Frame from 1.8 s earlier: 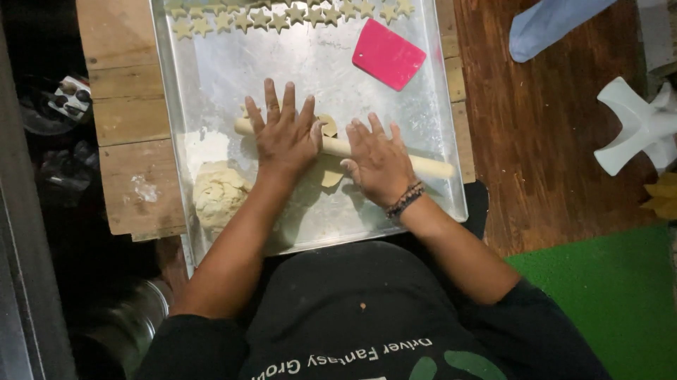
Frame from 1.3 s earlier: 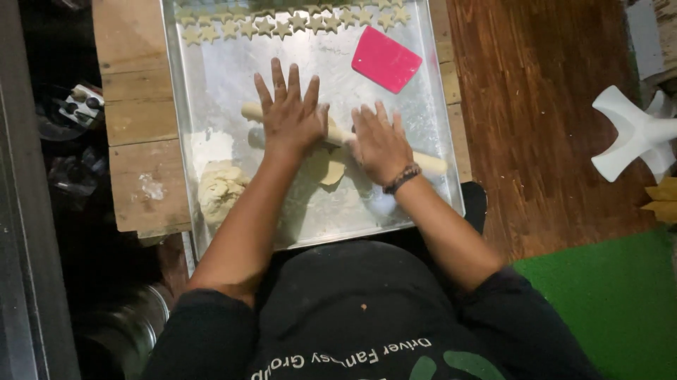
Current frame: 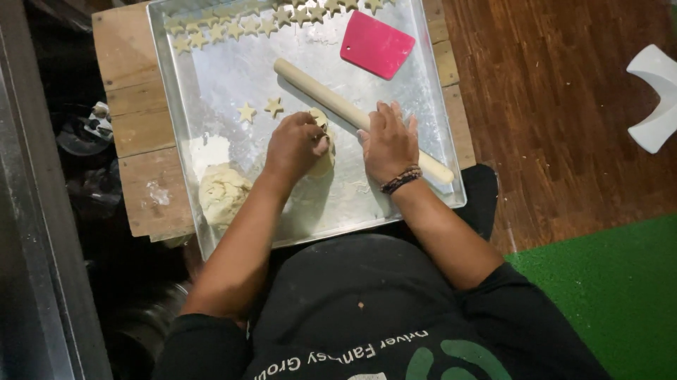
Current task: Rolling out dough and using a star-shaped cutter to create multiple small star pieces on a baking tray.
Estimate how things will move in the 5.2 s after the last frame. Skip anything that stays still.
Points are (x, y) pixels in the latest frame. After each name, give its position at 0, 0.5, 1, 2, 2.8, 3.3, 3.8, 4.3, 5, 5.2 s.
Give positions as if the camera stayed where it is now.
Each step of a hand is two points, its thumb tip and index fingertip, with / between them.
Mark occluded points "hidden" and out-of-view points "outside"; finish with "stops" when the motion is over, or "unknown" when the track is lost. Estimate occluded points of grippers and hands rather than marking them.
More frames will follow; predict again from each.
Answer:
wooden rolling pin: (364, 121) (361, 124) (360, 125) (360, 125) (360, 123) (359, 123) (359, 121) (359, 122) (361, 122) (346, 129)
metal star cutter: (319, 131) (323, 128) (259, 106) (231, 107) (322, 149) (323, 153) (324, 158) (324, 162) (325, 161) (327, 153)
left hand: (325, 142)/(322, 138) (324, 139)/(323, 133) (254, 107)/(252, 108) (233, 114)/(236, 118) (327, 158)/(327, 157) (331, 159)/(331, 159) (331, 170)/(317, 158) (329, 169)/(319, 158) (330, 170)/(318, 158) (289, 131)/(282, 126)
right hand: (359, 131)/(371, 118) (330, 147)/(350, 114) (330, 150)/(351, 115) (332, 150)/(351, 117) (346, 137)/(350, 115) (344, 138)/(351, 114) (345, 136)/(351, 114) (345, 137)/(350, 114) (355, 130)/(358, 110) (351, 140)/(350, 120)

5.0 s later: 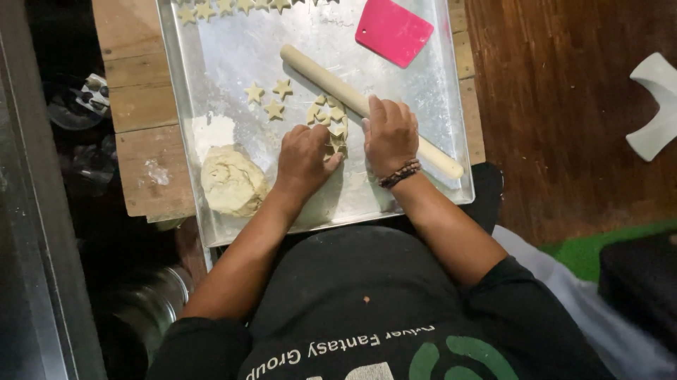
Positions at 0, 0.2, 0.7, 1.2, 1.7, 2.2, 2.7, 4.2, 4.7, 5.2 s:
wooden rolling pin: (372, 111) (358, 117) (356, 146) (354, 149) (350, 149) (353, 148) (356, 148) (385, 130) stops
metal star cutter: (333, 149) (337, 141) hidden hidden hidden hidden hidden hidden (326, 132) (331, 134)
left hand: (337, 159)/(326, 145) (301, 116)/(293, 110) (336, 112)/(320, 84) (330, 122)/(321, 94) (329, 118)/(324, 91) (332, 119)/(324, 88) (335, 115)/(322, 83) (332, 147)/(327, 146) (327, 136)/(331, 135) (327, 141)/(330, 139)
right hand: (365, 119)/(371, 98) (362, 128)/(362, 108) (352, 151)/(348, 130) (332, 173)/(343, 126) (328, 179)/(343, 125) (328, 173)/(343, 120) (329, 167)/(342, 117) (376, 132)/(378, 107) (365, 134)/(367, 113) (347, 141)/(347, 141)

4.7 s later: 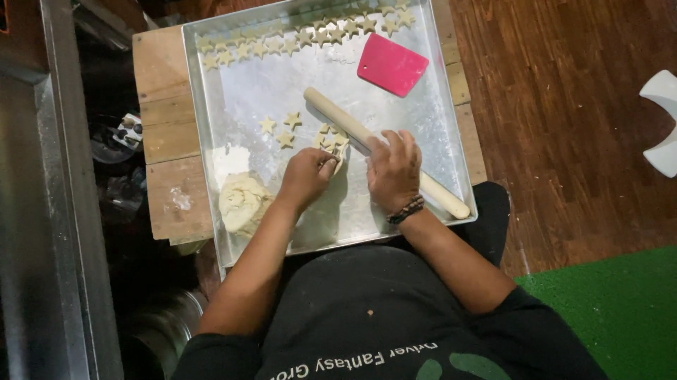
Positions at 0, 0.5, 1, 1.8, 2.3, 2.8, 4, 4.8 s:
metal star cutter: (332, 156) (336, 158) (334, 156) (265, 125) (258, 126) (316, 162) (328, 180) (322, 181)
left hand: (333, 160)/(337, 159) (333, 165)/(336, 163) (329, 161)/(334, 160) (263, 136)/(265, 133) (255, 142)/(255, 134) (314, 173)/(317, 171) (321, 197)/(318, 173) (321, 185)/(319, 171)
right hand: (368, 157)/(369, 137) (351, 163)/(351, 164) (345, 167)/(349, 171) (353, 165)/(360, 171) (353, 165)/(359, 171) (357, 168)/(356, 167) (342, 176)/(340, 170) (340, 177)/(343, 176)

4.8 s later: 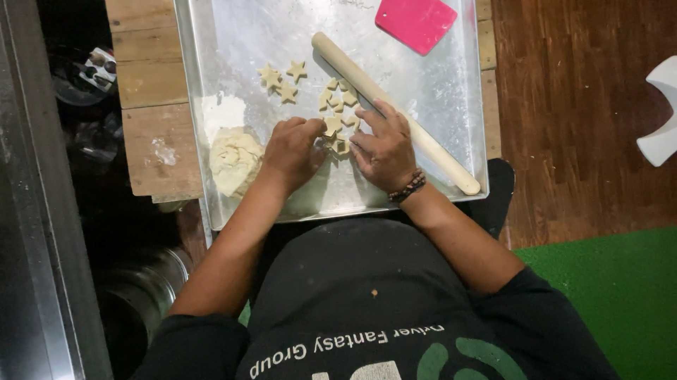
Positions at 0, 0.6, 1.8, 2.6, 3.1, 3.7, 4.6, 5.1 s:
wooden rolling pin: (396, 114) (394, 113) (367, 127) (357, 140) (352, 155) (357, 136) (359, 139) (400, 103)
metal star cutter: (326, 144) (329, 143) hidden (326, 115) (314, 153) (326, 113) (321, 112) (333, 142)
left hand: (324, 148)/(323, 133) (321, 160)/(319, 128) (323, 163)/(321, 159) (319, 134)/(319, 132) (301, 168)/(305, 163) (319, 131)/(322, 122) (319, 132)/(322, 120) (323, 151)/(325, 151)
right hand: (348, 141)/(352, 140) (352, 143)/(352, 138) (370, 136)/(367, 116) (353, 150)/(349, 124) (360, 195)/(342, 159) (360, 145)/(353, 110) (358, 149)/(359, 126) (395, 115)/(409, 100)

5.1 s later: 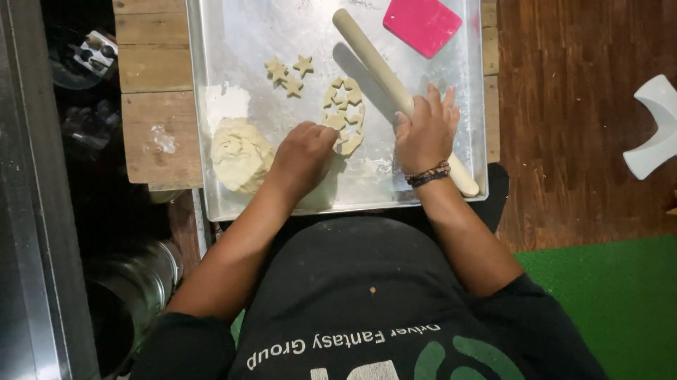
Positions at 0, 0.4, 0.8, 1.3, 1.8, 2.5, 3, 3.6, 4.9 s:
wooden rolling pin: (405, 103) (407, 106) (407, 105) (407, 104) (405, 105) (403, 107) (403, 108) (402, 106) (359, 147)
left hand: (327, 147)/(329, 148) (330, 141)/(329, 145) (330, 149)/(330, 139) (324, 146)/(327, 140) (306, 157)/(304, 133) (322, 148)/(326, 141) (330, 142)/(327, 151) (332, 143)/(326, 152) (339, 126)/(329, 88)
right hand: (399, 115)/(413, 101) (400, 114)/(414, 101) (400, 113)/(414, 99) (401, 112)/(415, 99) (399, 114)/(413, 102) (395, 116)/(412, 103) (396, 117)/(411, 104) (395, 117)/(410, 103) (363, 169)/(356, 131)

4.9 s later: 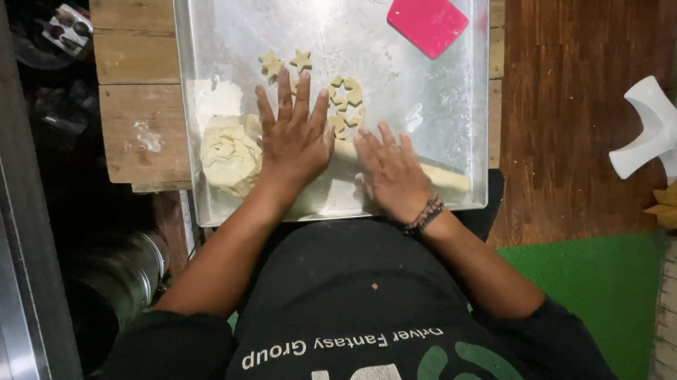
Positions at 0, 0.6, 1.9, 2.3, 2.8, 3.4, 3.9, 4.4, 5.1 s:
wooden rolling pin: (357, 153) (358, 152) (359, 146) (364, 135) (368, 140) (422, 106) stops
metal star cutter: hidden hidden hidden (334, 144) (334, 144) (332, 139) (330, 133) (325, 127) (322, 137)
left hand: (336, 130)/(327, 89) (334, 124)/(330, 86) (339, 118)/(336, 79) (348, 96)/(338, 56) (312, 124)/(312, 101) (325, 151)/(332, 130) (332, 145)/(319, 129) (315, 136)/(298, 127) (318, 141)/(313, 135)
right hand: (360, 175)/(354, 136) (348, 183)/(354, 134) (349, 170)/(360, 119) (355, 146)/(371, 97) (368, 147)/(378, 126) (405, 113)/(430, 90) (370, 121)/(376, 119) (339, 152)/(336, 131) (330, 154)/(330, 136)

